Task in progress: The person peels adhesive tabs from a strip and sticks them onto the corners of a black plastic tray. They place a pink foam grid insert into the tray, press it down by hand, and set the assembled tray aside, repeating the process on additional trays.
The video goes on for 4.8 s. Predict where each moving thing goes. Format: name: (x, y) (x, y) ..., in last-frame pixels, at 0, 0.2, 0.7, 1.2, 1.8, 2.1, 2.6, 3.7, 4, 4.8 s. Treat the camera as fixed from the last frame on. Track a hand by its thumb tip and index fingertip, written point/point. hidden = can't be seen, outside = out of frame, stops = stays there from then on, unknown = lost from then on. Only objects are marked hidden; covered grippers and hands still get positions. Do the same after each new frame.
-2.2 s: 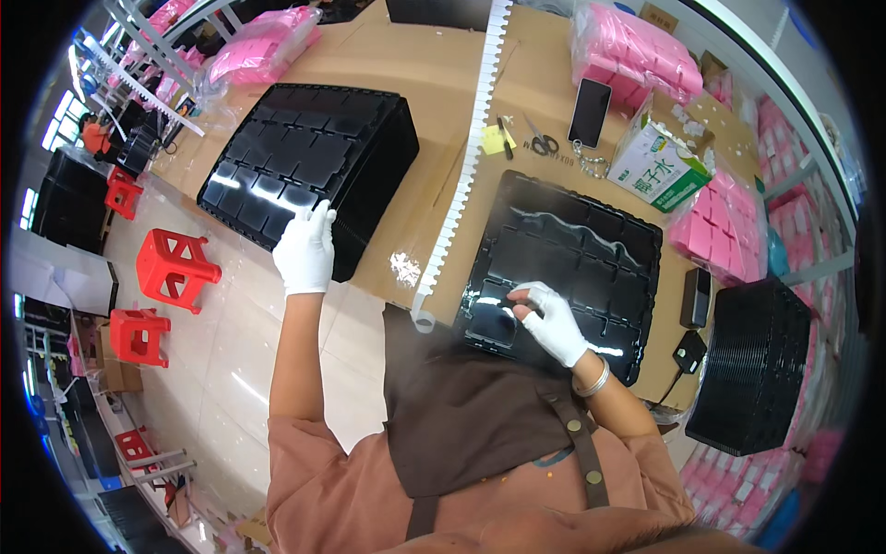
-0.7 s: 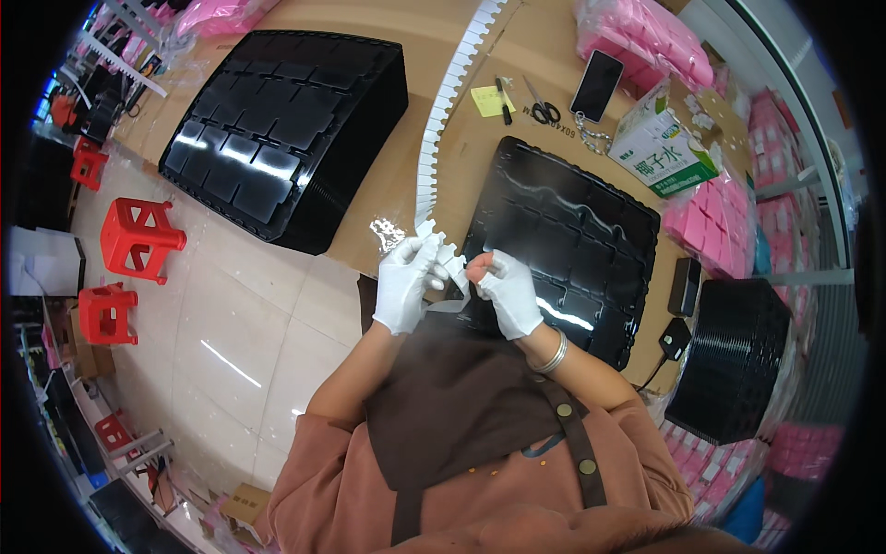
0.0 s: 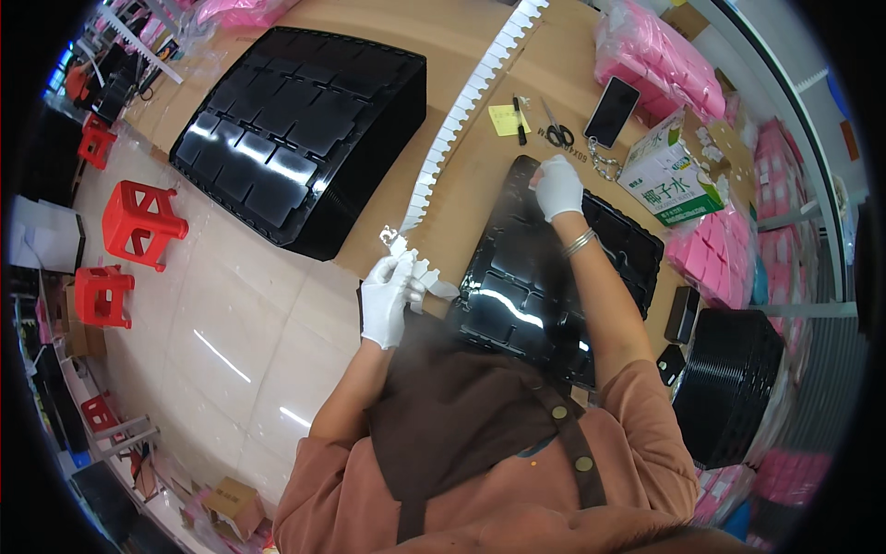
white adhesive tab strip: (446, 141) (443, 143) (447, 148) (457, 162) (443, 168) (439, 167) (448, 176) (464, 168) (466, 140) (472, 127)
left hand: (405, 255)/(413, 260) (414, 254)/(422, 253) (418, 262)/(425, 261) (436, 265)/(443, 262) (413, 262)/(420, 266) (420, 266)/(426, 269) (427, 270)/(435, 274) (447, 282)/(456, 279) (429, 252)/(440, 245) (456, 244)/(460, 233)
right hand: (539, 179)/(541, 182) (540, 176)/(543, 178) (537, 221)/(542, 223) (460, 284)/(465, 281) (487, 308)/(491, 309) (507, 314)/(518, 312) (480, 310)/(487, 309) (470, 289)/(471, 286) (514, 291)/(521, 292) (610, 188)/(609, 180)

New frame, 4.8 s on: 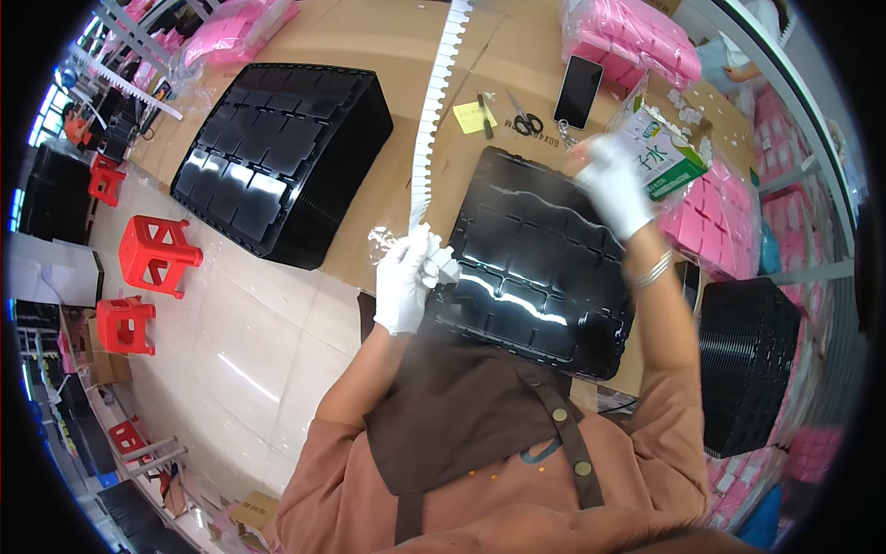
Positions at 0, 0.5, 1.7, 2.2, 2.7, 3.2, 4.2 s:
white adhesive tab strip: (428, 127) (435, 136) (426, 126) (428, 131) (423, 127) (429, 135) (457, 147)
left hand: (420, 239)/(428, 229) (431, 238)/(443, 239) (396, 243)/(401, 234) (399, 244)/(405, 234) (392, 244)/(402, 234) (417, 238)/(425, 231) (448, 243)/(456, 238)
right hand: (577, 167)/(575, 159) (466, 271)/(472, 264) (635, 231)/(642, 227) (641, 233)/(643, 232) (706, 128)/(704, 120) (462, 265)/(461, 258) (481, 280)/(485, 273)

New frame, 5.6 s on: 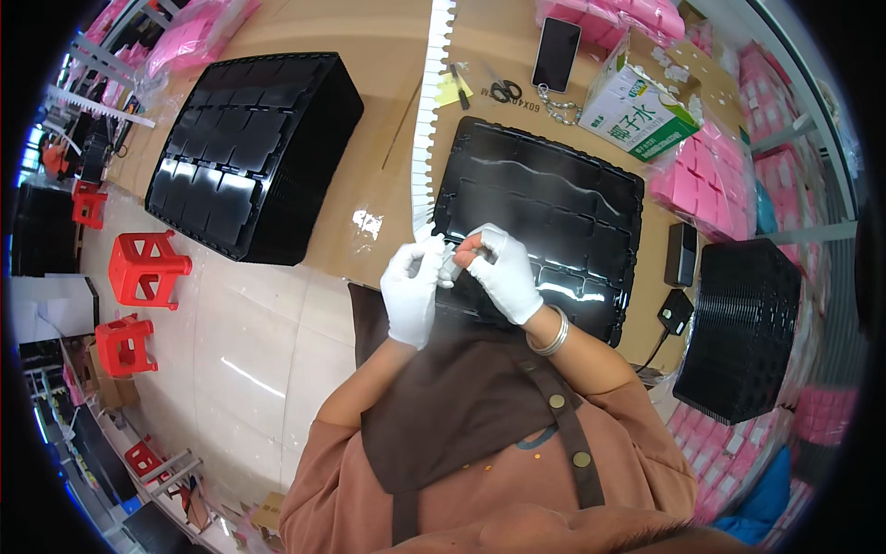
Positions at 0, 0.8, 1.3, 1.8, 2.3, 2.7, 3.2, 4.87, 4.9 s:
white adhesive tab strip: (425, 127) (390, 121) (357, 102) (354, 74) (441, 104) stops
pink foam grid insert: hidden hidden hidden hidden hidden (723, 165) (553, 231) (536, 234) (534, 233)
left hand: (435, 247)/(441, 243) (383, 237)/(391, 229) (325, 232)/(331, 233) (345, 241)/(342, 234) (473, 252)/(469, 227) (462, 249)/(468, 234) (484, 198)/(487, 198) (512, 177)/(493, 141) (510, 169)/(490, 134)
right hand: (460, 260)/(463, 256) (606, 315)/(607, 314) (697, 155)/(695, 153) (676, 182)/(681, 182) (679, 181)/(680, 181) (726, 177)/(719, 183) (598, 270)/(609, 260) (584, 207)/(612, 183) (585, 207)/(612, 183)

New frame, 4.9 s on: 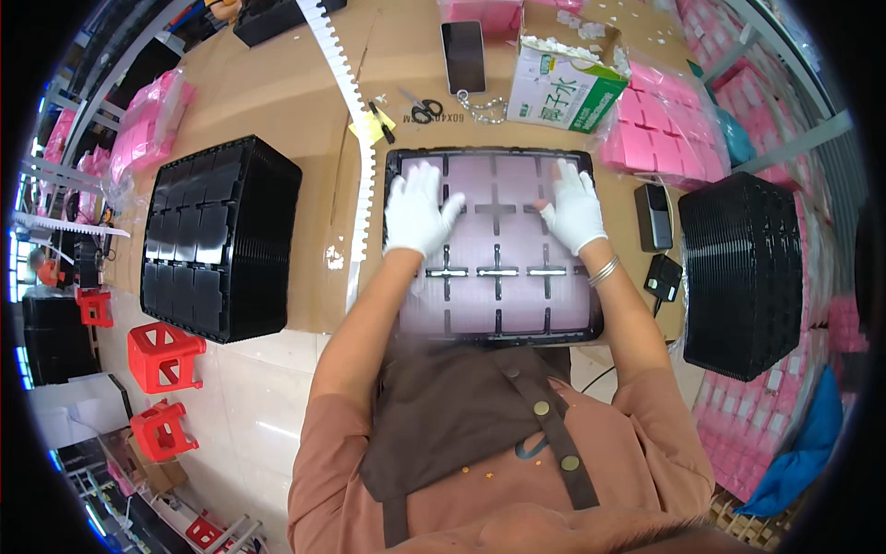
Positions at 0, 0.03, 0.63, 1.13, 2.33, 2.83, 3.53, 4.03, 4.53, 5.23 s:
white adhesive tab strip: (367, 150) (367, 150) (367, 150) (367, 150) (367, 150) (367, 150) (316, 197) (301, 183) (305, 178) (311, 186)
black plastic tray: (493, 244) (493, 244) (491, 243) (490, 248) (191, 241) (195, 248) stops
left hand: (454, 195)/(427, 165) (450, 188)/(422, 159) (400, 345)/(411, 320) (388, 304)/(386, 289) (233, 292)/(230, 288) (329, 231)/(315, 217) (347, 302)/(352, 302) (314, 291)/(321, 286) (328, 296)/(338, 295) (340, 293)/(345, 290)
right hand: (537, 200)/(560, 167) (538, 201)/(560, 167) (580, 343)/(576, 322) (596, 292)/(602, 285) (459, 299)/(453, 306) (473, 273)/(465, 280) (398, 289)/(399, 287) (381, 268)/(381, 263) (427, 161)/(431, 160) (412, 216)/(413, 217)

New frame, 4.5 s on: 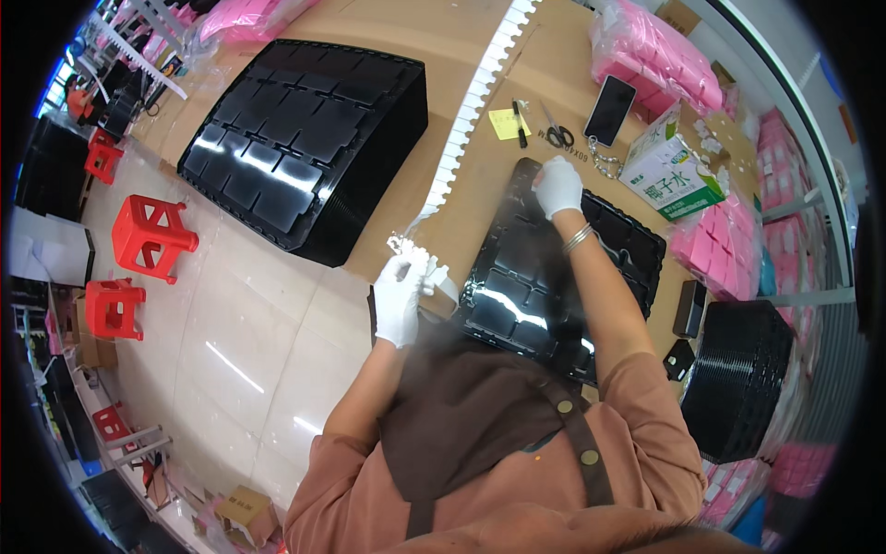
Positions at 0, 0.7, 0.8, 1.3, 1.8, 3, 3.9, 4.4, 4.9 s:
white adhesive tab strip: (460, 136) (464, 146) (459, 146) (467, 155) (435, 165) (478, 147) (479, 147) (481, 155) (427, 121)
left hand: (419, 256)/(425, 258) (437, 258)/(439, 257) (444, 259)/(445, 257) (442, 254)/(451, 248) (414, 243)/(421, 243) (450, 249)/(455, 247) (475, 255)/(478, 259) (490, 263)/(498, 261) (398, 239)/(408, 233)
right hand: (540, 179)/(543, 180) (535, 221)/(536, 223) (493, 256)/(495, 258) (478, 275)/(479, 276) (488, 306)/(492, 305) (549, 269)/(556, 271) (653, 248)/(652, 253) (511, 276)/(512, 273) (618, 358)/(626, 356)

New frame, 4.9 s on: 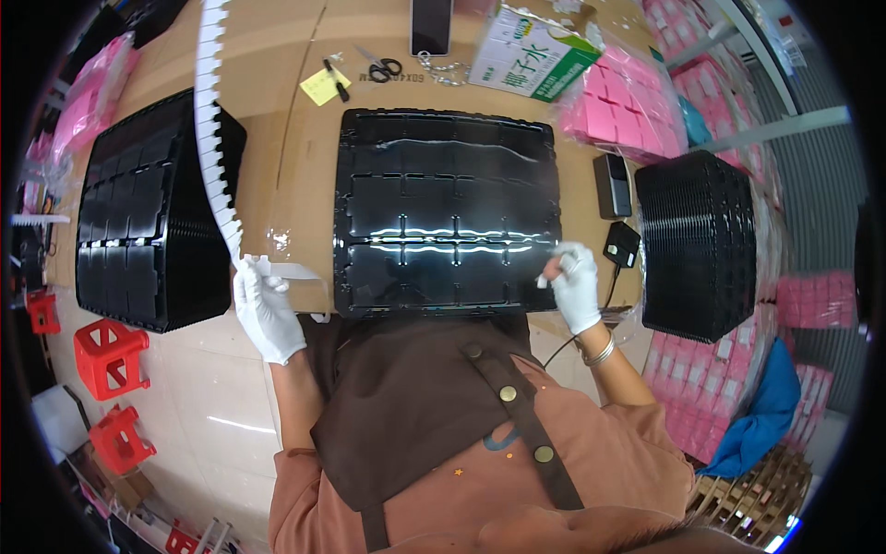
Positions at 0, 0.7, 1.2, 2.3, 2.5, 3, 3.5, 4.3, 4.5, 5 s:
white adhesive tab strip: (209, 145) (240, 101) (316, 69) stops
pink foam grid insert: hidden hidden hidden (576, 150) (493, 190) (471, 199) (456, 204) stops
left hand: (245, 268)/(254, 255) (258, 249)/(264, 242) (239, 295)/(219, 285) (457, 187)/(489, 203) (422, 196)/(424, 199) (413, 211)/(405, 162) (365, 273)/(331, 227) (366, 281)/(339, 241) (407, 216)/(377, 175) (420, 171)/(394, 138)
right hand: (548, 272)/(555, 267) (602, 192)/(603, 192) (611, 81)/(613, 84) (510, 193)/(505, 187) (488, 239)/(493, 226) (538, 226)/(547, 211) (541, 247)/(546, 235) (552, 243)/(562, 230) (529, 202)/(553, 173) (494, 174)/(522, 142)

